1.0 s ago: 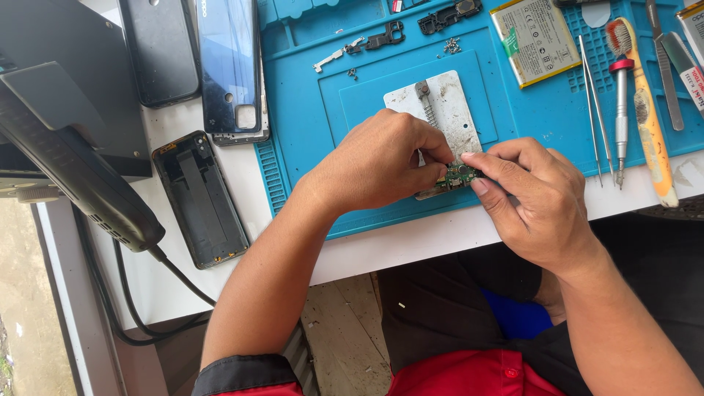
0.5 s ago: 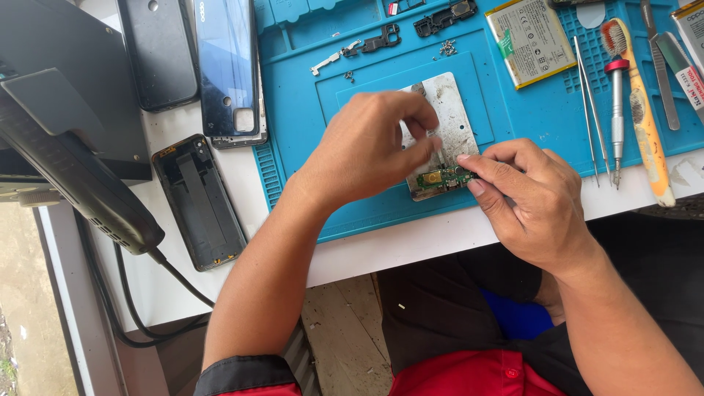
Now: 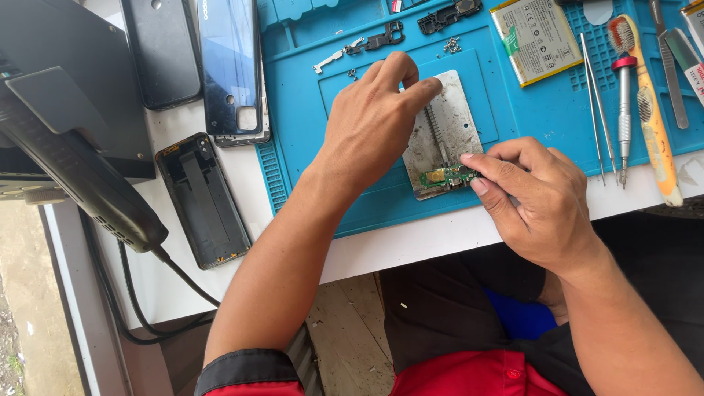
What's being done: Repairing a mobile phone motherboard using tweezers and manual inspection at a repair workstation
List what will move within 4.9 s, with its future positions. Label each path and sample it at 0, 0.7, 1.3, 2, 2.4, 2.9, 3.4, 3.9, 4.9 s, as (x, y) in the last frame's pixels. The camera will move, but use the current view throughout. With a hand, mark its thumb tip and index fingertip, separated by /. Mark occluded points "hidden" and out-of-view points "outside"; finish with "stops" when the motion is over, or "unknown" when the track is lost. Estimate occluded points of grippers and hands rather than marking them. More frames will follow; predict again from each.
left hand: (413, 104)/(434, 80) (411, 139)/(453, 110) (444, 200)/(443, 109) (448, 211)/(443, 102) (446, 210)/(442, 81) (450, 201)/(445, 79) (449, 203)/(451, 96) (448, 205)/(451, 92) (449, 203)/(455, 84)
right hand: (478, 178)/(467, 156) (478, 178)/(467, 156) (476, 180)/(471, 153) (463, 203)/(467, 132) (462, 204)/(446, 122) (467, 201)/(449, 133) (459, 200)/(447, 142) (444, 148)/(441, 140) (454, 136)/(451, 139)

